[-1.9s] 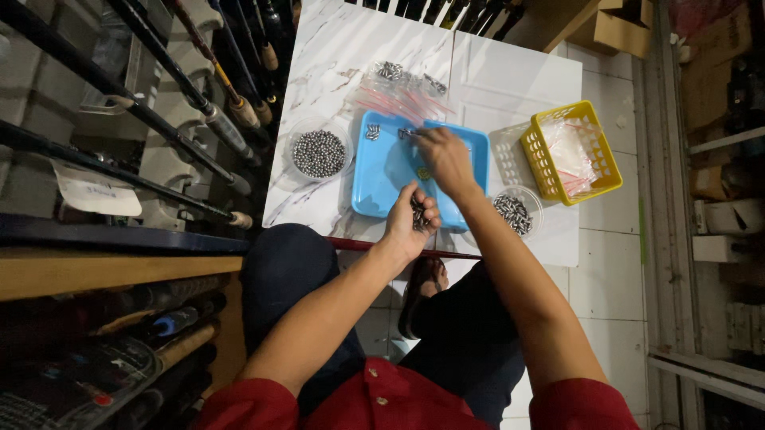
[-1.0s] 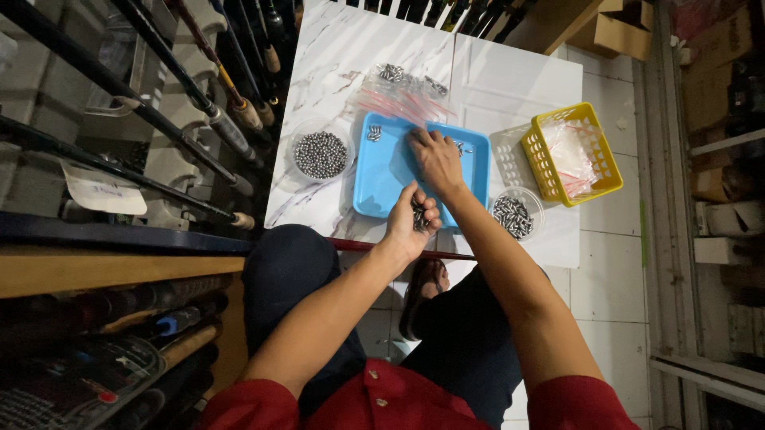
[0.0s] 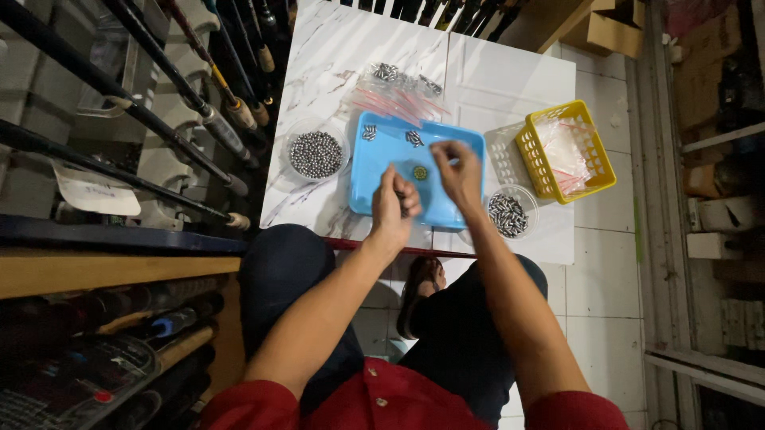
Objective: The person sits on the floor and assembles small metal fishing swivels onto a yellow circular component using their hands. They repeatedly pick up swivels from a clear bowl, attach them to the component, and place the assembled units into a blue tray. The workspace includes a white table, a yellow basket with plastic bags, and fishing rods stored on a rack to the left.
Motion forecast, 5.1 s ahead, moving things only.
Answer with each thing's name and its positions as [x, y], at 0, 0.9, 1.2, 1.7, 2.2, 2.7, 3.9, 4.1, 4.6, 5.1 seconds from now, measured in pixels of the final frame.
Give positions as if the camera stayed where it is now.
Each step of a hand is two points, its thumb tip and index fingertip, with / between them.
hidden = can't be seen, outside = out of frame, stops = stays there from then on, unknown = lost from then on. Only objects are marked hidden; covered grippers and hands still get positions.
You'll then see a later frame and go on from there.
handful of metal sinkers: [402, 201] [376, 184] [372, 181] [379, 183] [382, 185] [381, 186] [380, 187] [381, 188] [380, 187] hidden
small bunch of metal sinkers: hidden [404, 209] [407, 207] [420, 202] [465, 164] [467, 158] [468, 162] [469, 161] [471, 157] hidden
left hand: [390, 165]/[399, 189] [363, 150]/[367, 168] [358, 153]/[362, 165] [364, 156]/[371, 168] [367, 159]/[374, 172] [368, 157]/[374, 172] [368, 156]/[375, 172] [367, 156]/[373, 172] [368, 156]/[374, 172] [468, 224]/[452, 244]
right hand: [430, 149]/[431, 147] [411, 195]/[399, 191] [409, 191]/[391, 182] [396, 195]/[400, 193] [467, 155]/[461, 143] [469, 146]/[462, 135] [472, 150]/[469, 140] [470, 149]/[468, 138] [476, 142]/[473, 135] [454, 153]/[448, 148]

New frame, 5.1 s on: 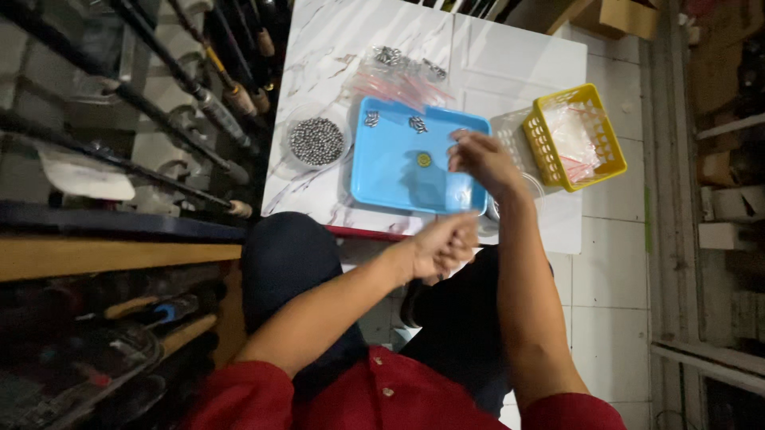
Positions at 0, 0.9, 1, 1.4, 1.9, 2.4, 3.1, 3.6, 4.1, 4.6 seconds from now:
left hand: [475, 213]/[458, 234] [484, 228]/[457, 246] [485, 233]/[458, 249] [486, 238]/[457, 253] [486, 241]/[457, 255] [489, 243]/[458, 257] [487, 242]/[458, 256] [487, 245]/[458, 259] [485, 235]/[459, 253] [452, 182]/[436, 200]
right hand: [461, 140]/[455, 135] [385, 161]/[376, 160] [386, 165]/[378, 164] [373, 165]/[365, 163] [380, 165]/[371, 159] [382, 162]/[376, 156] [371, 168]/[359, 149] [361, 177]/[359, 158] [363, 161]/[366, 148] [414, 206]/[411, 202]

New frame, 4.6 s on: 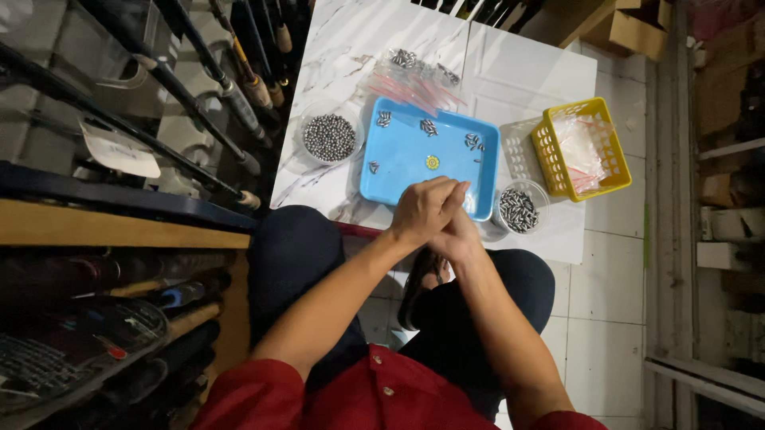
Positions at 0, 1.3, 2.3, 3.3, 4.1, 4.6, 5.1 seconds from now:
left hand: [467, 188]/[450, 205] [483, 296]/[461, 301] [472, 301]/[459, 307] [469, 304]/[458, 306] stops
right hand: [422, 210]/[420, 206] [376, 162]/[369, 167] [381, 166]/[372, 166] [381, 163]/[376, 160] [392, 165]/[377, 155] [391, 154]/[378, 144] [373, 156]/[374, 161]

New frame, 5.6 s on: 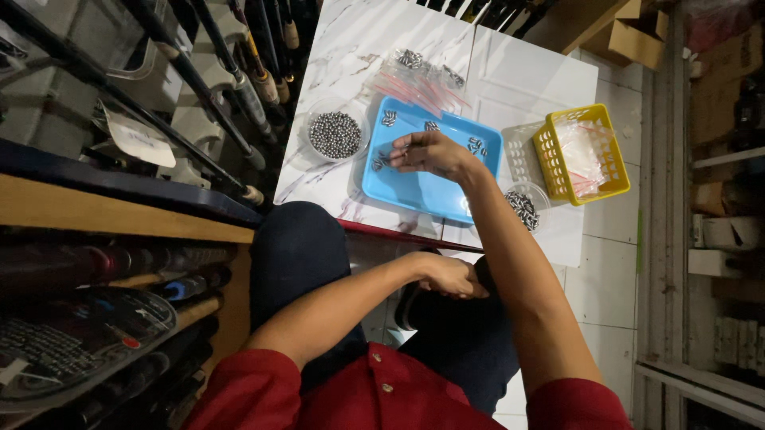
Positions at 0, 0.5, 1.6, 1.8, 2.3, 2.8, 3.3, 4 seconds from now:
right hand: [404, 159]/[395, 147] [380, 160]/[376, 158] [420, 165]/[420, 167] [432, 155]/[431, 160] [434, 167]/[426, 165] [440, 168]/[428, 161] [435, 169]/[426, 157] [424, 178]/[420, 162]

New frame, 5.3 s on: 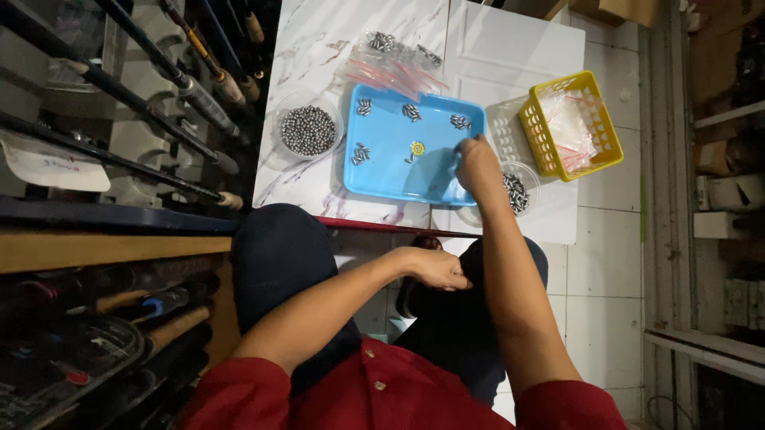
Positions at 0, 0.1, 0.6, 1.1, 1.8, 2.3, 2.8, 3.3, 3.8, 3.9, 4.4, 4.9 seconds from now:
left hand: [465, 289]/[443, 293] [465, 290]/[445, 294] [464, 290]/[443, 295] [468, 290]/[442, 295] [465, 289]/[447, 294] [469, 227]/[450, 240] [430, 135]/[417, 169] [412, 137]/[411, 173] [334, 115]/[336, 136] [331, 115]/[334, 138] [319, 119]/[324, 142] [326, 121]/[331, 145]
right hand: [464, 166]/[456, 155] [470, 171]/[458, 163] [431, 191]/[442, 185] [429, 167]/[427, 156] [407, 163]/[403, 153] [433, 125]/[429, 129] [400, 162]/[391, 161] [397, 177]/[388, 177] [441, 128]/[430, 120] [436, 139]/[427, 136] [443, 151]/[433, 149] [422, 164]/[414, 165]

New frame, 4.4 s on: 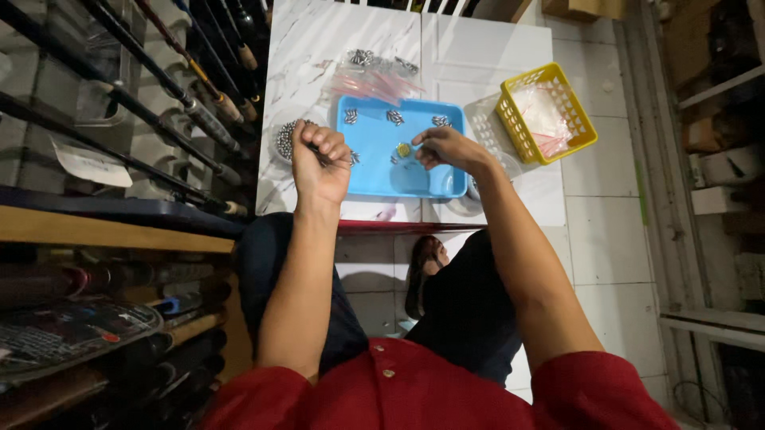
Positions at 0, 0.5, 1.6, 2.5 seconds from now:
handful of metal sinkers: [320, 155] [326, 156] [337, 158] [336, 159]
left hand: [300, 120]/[306, 139] [307, 121]/[313, 142] [322, 123]/[327, 145] [322, 123]/[328, 145]
right hand: [421, 144]/[413, 143] [403, 158]/[397, 160] [409, 155]/[400, 150] [414, 147]/[403, 145]

